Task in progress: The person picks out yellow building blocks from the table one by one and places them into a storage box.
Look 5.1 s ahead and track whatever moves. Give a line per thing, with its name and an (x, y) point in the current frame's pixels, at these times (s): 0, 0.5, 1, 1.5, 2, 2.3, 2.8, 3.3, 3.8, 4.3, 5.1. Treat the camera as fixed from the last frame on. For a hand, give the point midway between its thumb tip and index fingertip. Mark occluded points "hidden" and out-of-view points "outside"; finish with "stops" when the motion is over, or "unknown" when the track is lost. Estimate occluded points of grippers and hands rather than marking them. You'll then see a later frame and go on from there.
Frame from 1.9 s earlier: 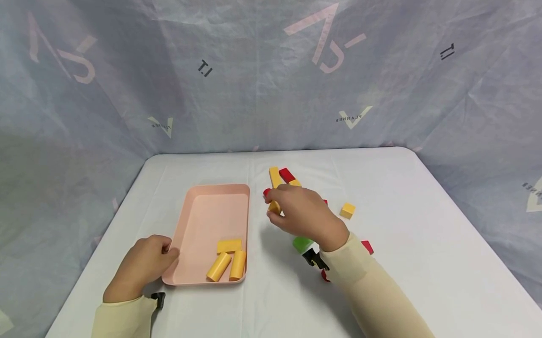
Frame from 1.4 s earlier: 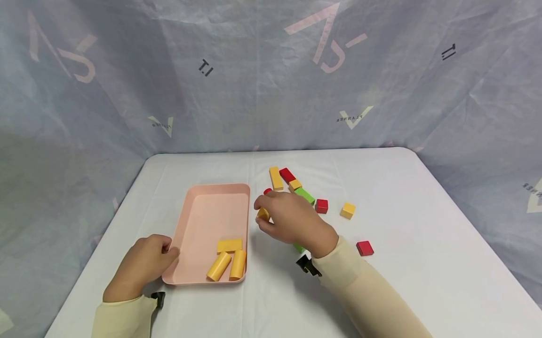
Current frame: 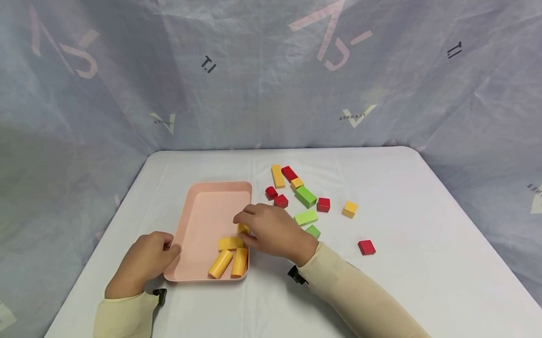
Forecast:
right hand: (240, 232) (240, 233) (241, 235) (242, 237) (242, 238) (243, 236) (249, 226) (254, 219) (260, 216) (270, 214) (310, 199)

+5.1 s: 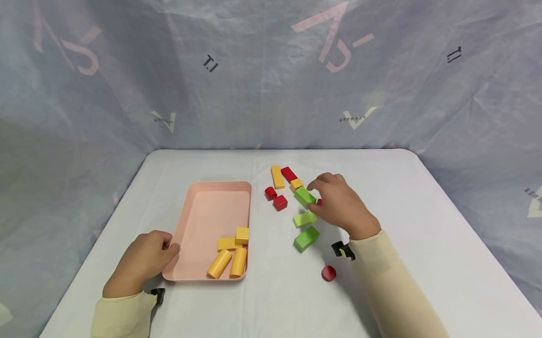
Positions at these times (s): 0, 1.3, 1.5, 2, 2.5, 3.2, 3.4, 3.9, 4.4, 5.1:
yellow cube block: (349, 211) (349, 211) (349, 211) hidden hidden hidden hidden (339, 190) (329, 190) (311, 196)
right hand: (310, 200) (340, 200) (341, 201) (347, 205) (349, 207) (348, 201) (345, 198) (333, 193) (324, 193) (305, 200)

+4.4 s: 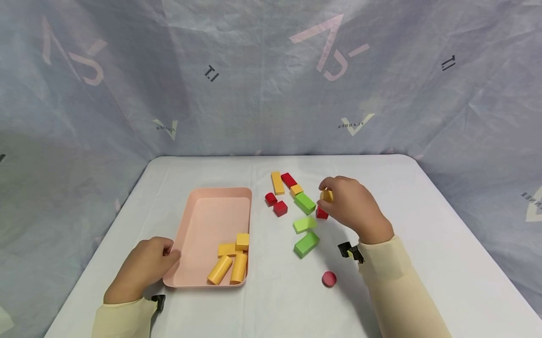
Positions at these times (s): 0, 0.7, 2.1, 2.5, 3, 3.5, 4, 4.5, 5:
yellow cube block: (327, 195) (310, 201) (275, 221) (271, 221) (262, 225) (251, 234) (243, 238) (239, 240) (233, 244)
right hand: (322, 198) (304, 205) (270, 227) (265, 227) (258, 230) (246, 238) (239, 241) (235, 242) (231, 247)

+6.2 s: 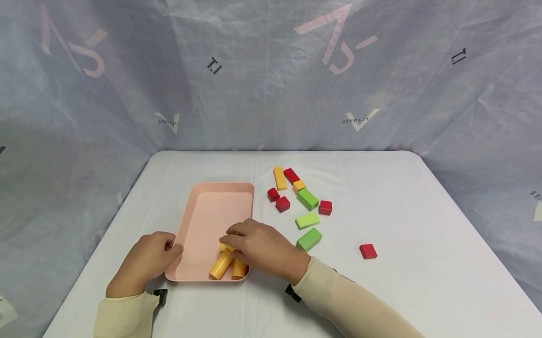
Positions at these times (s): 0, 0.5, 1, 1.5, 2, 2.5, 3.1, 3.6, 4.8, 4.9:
right hand: (228, 250) (231, 248) (233, 245) (237, 241) (249, 229) (264, 211) (278, 196) (281, 188) (289, 181) (290, 181)

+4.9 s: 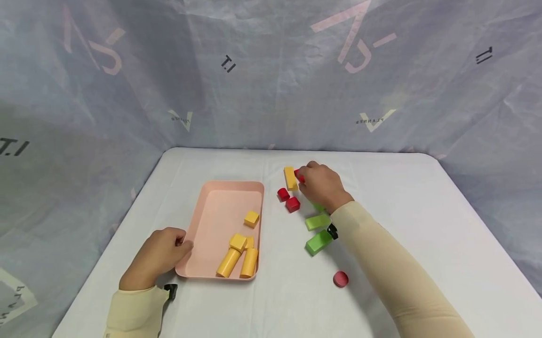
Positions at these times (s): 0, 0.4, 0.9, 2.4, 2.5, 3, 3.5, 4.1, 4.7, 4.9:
small yellow cube block: hidden hidden (307, 185) (308, 182) (307, 182) (302, 180) (296, 182) (289, 183) (278, 186) (275, 188)
right hand: (301, 182) (303, 184) (305, 186) (306, 186) (306, 185) (300, 183) (294, 185) (287, 188) (276, 190) (274, 192)

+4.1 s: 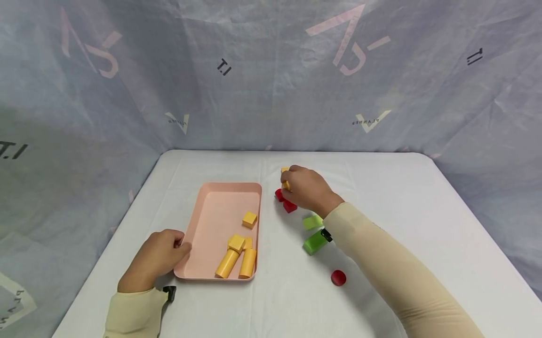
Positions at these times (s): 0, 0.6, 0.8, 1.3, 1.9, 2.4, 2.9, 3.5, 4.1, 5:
small yellow cube block: (286, 185) (276, 188) (273, 190) (268, 194) (262, 199) (258, 201) (252, 208) (244, 216) (239, 223) (239, 227)
right hand: (285, 189) (273, 192) (271, 194) (265, 200) (258, 206) (254, 209) (249, 215) (241, 223) (237, 228) (238, 232)

